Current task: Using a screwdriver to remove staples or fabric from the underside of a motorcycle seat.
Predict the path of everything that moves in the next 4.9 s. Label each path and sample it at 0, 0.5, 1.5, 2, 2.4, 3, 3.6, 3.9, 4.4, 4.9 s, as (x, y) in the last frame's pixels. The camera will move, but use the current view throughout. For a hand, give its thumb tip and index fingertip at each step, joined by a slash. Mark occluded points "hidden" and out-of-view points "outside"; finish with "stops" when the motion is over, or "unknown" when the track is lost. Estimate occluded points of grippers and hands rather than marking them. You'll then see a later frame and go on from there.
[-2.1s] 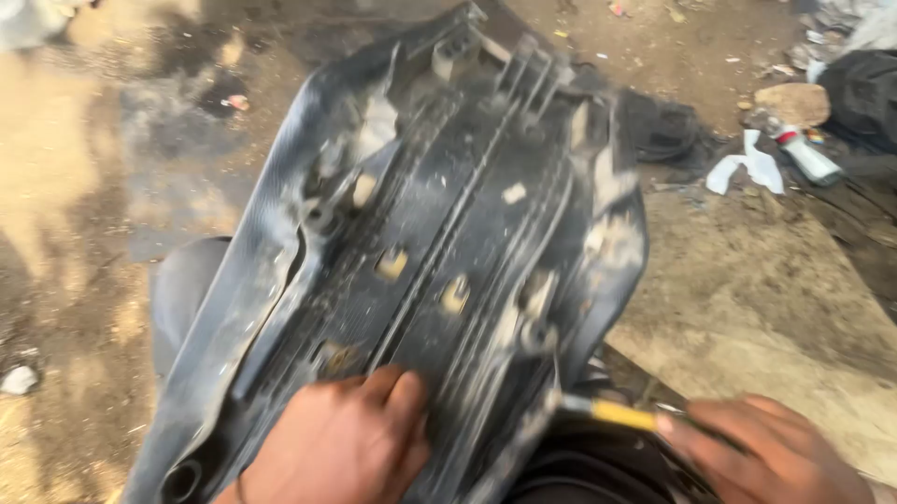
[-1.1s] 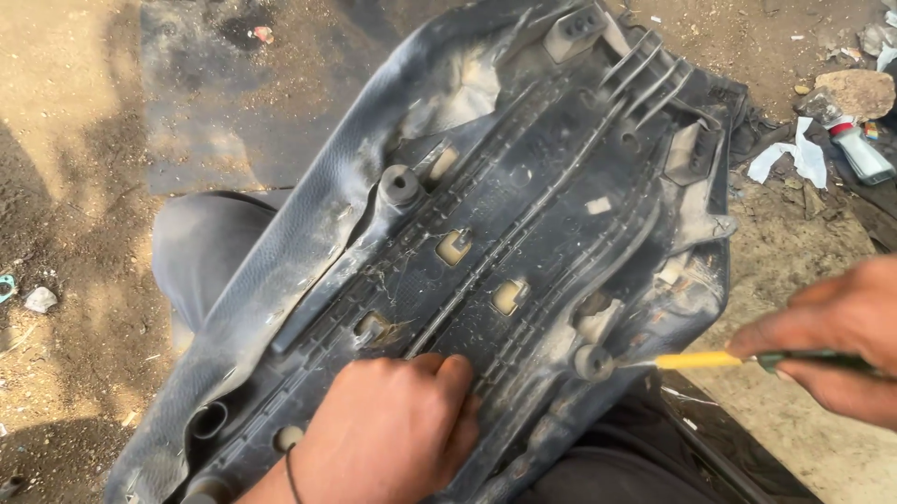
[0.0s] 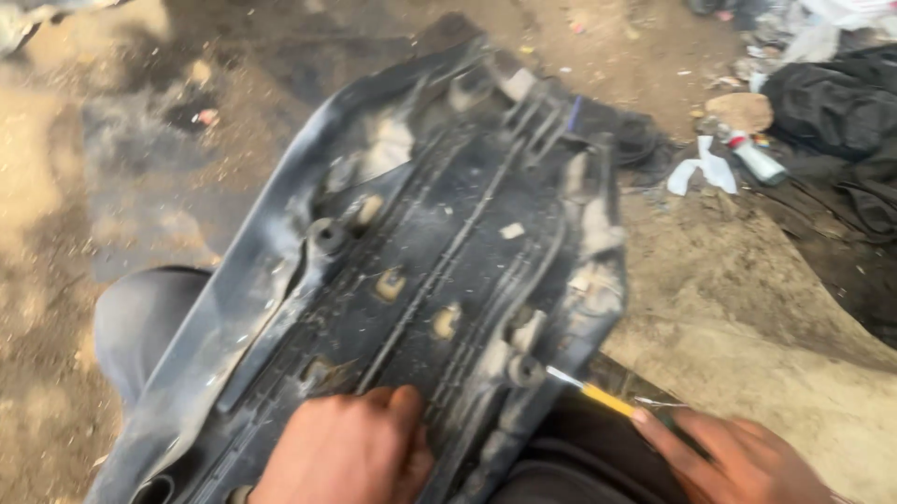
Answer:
black motorcycle seat: (404, 322) (407, 320) (395, 334) (394, 339) (402, 338) (402, 335) (403, 324) (408, 318) stops
yellow and green screwdriver: (631, 412) (662, 374) (654, 361) (652, 365) (681, 347) (667, 337) (651, 370) (648, 370) (693, 339) (670, 317)
left hand: (410, 441)/(394, 429) (420, 426)/(395, 415) (402, 429)/(401, 412) (405, 443)/(397, 417) (412, 434)/(403, 413) (409, 425)/(404, 418) (412, 424)/(405, 397) (414, 426)/(400, 397) (415, 438)/(405, 405) (420, 435)/(407, 402)
right hand: (678, 463)/(644, 419) (718, 427)/(674, 384) (723, 405)/(670, 356) (713, 422)/(685, 398) (725, 379)/(688, 343) (690, 368)/(664, 341) (703, 427)/(659, 377) (668, 413)/(658, 371) (713, 383)/(711, 348) (726, 357)/(685, 324)

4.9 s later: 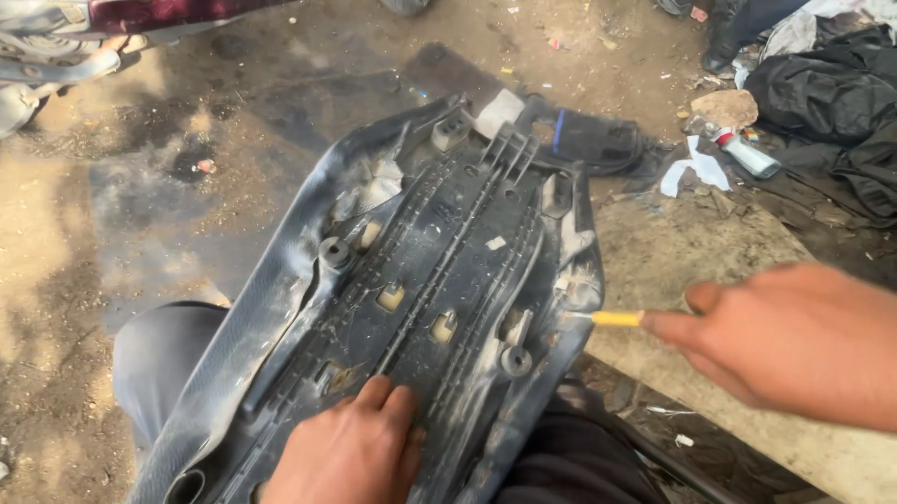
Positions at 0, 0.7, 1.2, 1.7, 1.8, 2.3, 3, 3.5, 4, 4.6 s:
black motorcycle seat: (405, 336) (402, 337) (404, 337) (407, 335) (405, 333) (405, 332) (437, 313) (439, 309) (434, 315) (455, 291)
yellow and green screwdriver: (639, 319) (627, 321) (649, 361) (655, 359) (647, 355) (640, 343) (638, 348) (633, 347) (632, 338) (634, 359)
left hand: (414, 440)/(401, 410) (410, 453)/(416, 433) (410, 453)/(416, 430) (417, 445)/(422, 432) (414, 444)/(421, 432) (418, 441)/(423, 428) (586, 306)/(576, 301) (592, 301)/(571, 295) (588, 301)/(565, 296) (608, 307)/(589, 297)
right hand: (688, 352)/(655, 325) (659, 347)/(661, 344) (684, 417)/(656, 370) (689, 426)/(661, 376) (696, 422)/(656, 369) (680, 386)/(641, 346) (681, 386)/(650, 349) (672, 383)/(641, 353) (661, 366)/(633, 342) (647, 380)/(645, 350)

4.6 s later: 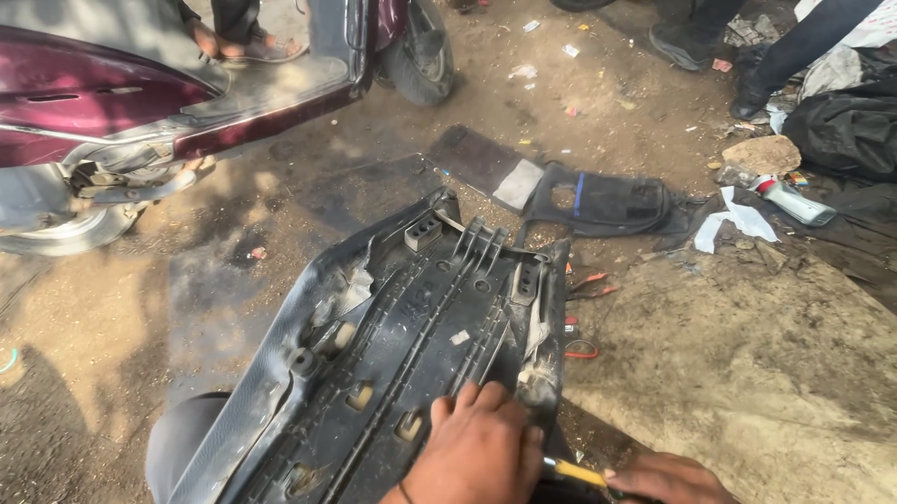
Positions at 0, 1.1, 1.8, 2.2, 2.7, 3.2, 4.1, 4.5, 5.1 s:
black motorcycle seat: (374, 420) (351, 463) (344, 466) (340, 467) (335, 465) (332, 467) (338, 452) (335, 448) (342, 441)
yellow and green screwdriver: (603, 480) (621, 414) (615, 389) (586, 382) (551, 380) (571, 386) (631, 470) (579, 395) (589, 398)
left hand: (534, 440)/(522, 422) (493, 443)/(486, 412) (484, 441)/(481, 447) (495, 443)/(478, 451) (486, 463)/(472, 454) (481, 461)/(468, 455) (490, 463)/(473, 459) (482, 444)/(493, 379) (484, 427)/(501, 386)
right hand: outside/(613, 471) (662, 446)/(628, 398) (674, 409)/(627, 384) (627, 383)/(603, 374) (567, 380)/(562, 378) (592, 388)/(574, 381) outside/(647, 479) (631, 422)/(597, 400) (645, 433)/(600, 398)

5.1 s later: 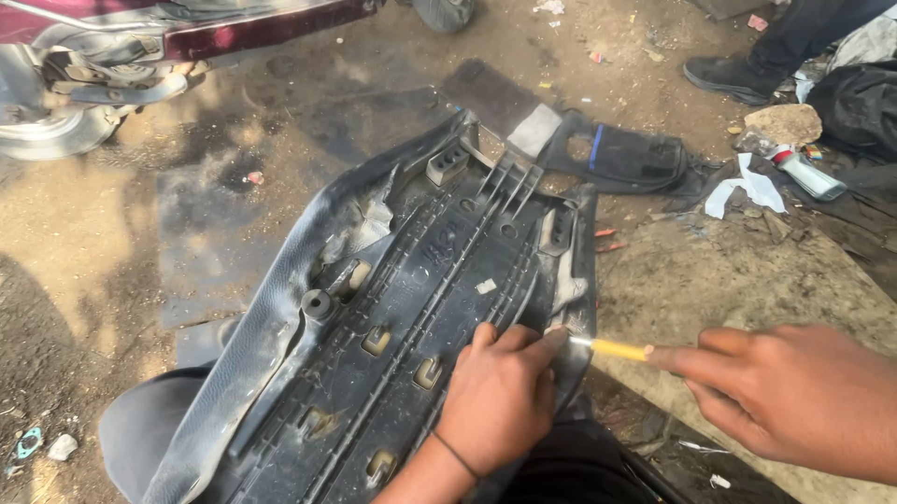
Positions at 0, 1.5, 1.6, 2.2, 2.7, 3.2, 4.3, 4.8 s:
black motorcycle seat: (388, 381) (390, 376) (389, 377) (386, 374) (361, 398) (373, 396) (363, 391) (378, 384)
yellow and green screwdriver: (646, 354) (637, 356) (635, 357) (676, 382) (646, 340) (631, 334) (668, 378) (617, 320)
left hand: (543, 377)/(562, 336) (556, 374)/(555, 328) (555, 370)/(555, 320) (558, 372)/(578, 355) (549, 392)/(529, 378) (549, 430)/(536, 426) (547, 430)/(539, 416) (559, 426)/(545, 416)
right hand: (710, 393)/(656, 355) (670, 389)/(636, 353) (665, 390)/(639, 358) (701, 421)/(687, 388) (687, 365)/(638, 341) (669, 346)/(648, 333) (706, 422)/(683, 389) (653, 329)/(635, 317)

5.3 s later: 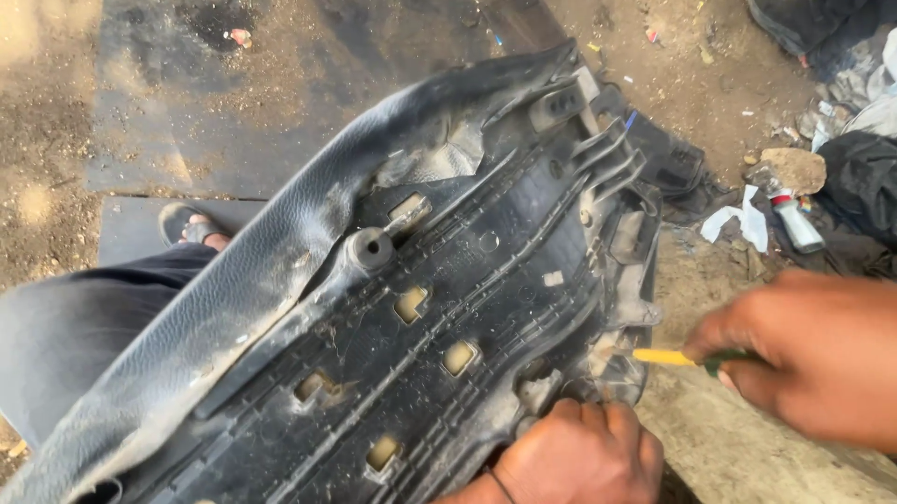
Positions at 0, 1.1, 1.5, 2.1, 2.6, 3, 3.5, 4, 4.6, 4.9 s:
black motorcycle seat: (406, 360) (396, 365) (401, 371) (393, 361) (397, 363) (394, 359) (390, 354) (399, 361) (290, 418) (286, 405)
yellow and green screwdriver: (692, 360) (714, 371) (718, 384) (696, 397) (710, 392) (750, 380) (724, 383) (653, 420) (664, 472) (708, 424)
left hand: (624, 469)/(602, 446) (637, 478)/(608, 456) (630, 465)/(605, 459) (633, 462)/(612, 450) (640, 431)/(626, 369) (624, 415)/(613, 397) (620, 424)/(608, 415) (615, 448)/(615, 434) outside outside
right hand: (735, 378)/(699, 365) (755, 391)/(713, 370) (770, 413)/(727, 375) (736, 448)/(709, 408) (736, 433)/(720, 391) (806, 413)/(759, 374) (768, 424)/(735, 390) (670, 451)/(679, 427) outside/(677, 476) (742, 460)/(705, 414)

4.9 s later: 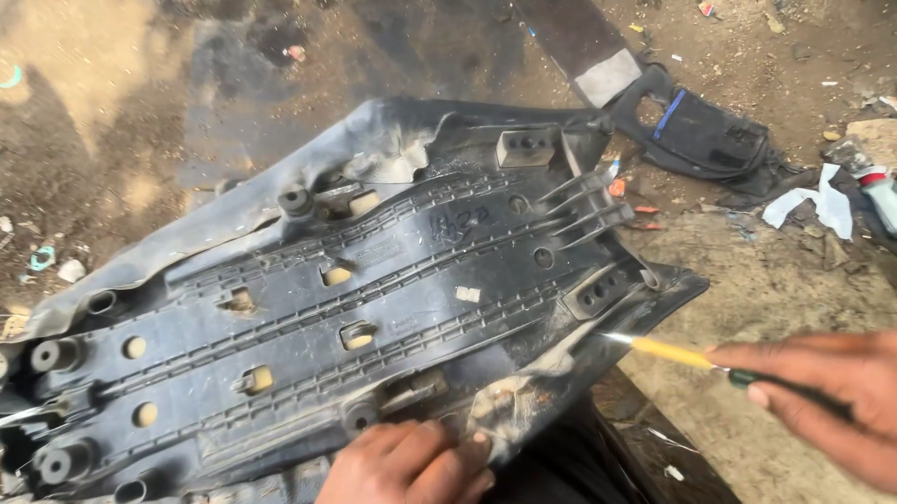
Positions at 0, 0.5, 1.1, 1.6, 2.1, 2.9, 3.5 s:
black motorcycle seat: (317, 316) (311, 320) (310, 305) (315, 306) (312, 296) (326, 307) (318, 299)
yellow and green screwdriver: (711, 364) (741, 381) (704, 393) (709, 390) (641, 423) (715, 355) (703, 368)
left hand: (487, 476)/(472, 447) (493, 419)/(488, 381) (482, 403)/(482, 390) (492, 401)/(490, 387) (484, 397)/(487, 378) (501, 379)/(482, 374) (509, 387)/(492, 397)
right hand: (743, 396)/(709, 355) (781, 397)/(743, 368) (760, 414)/(726, 383) (756, 418)/(721, 387) (645, 465)/(646, 420) (740, 385)/(700, 343) (731, 403)/(692, 368)

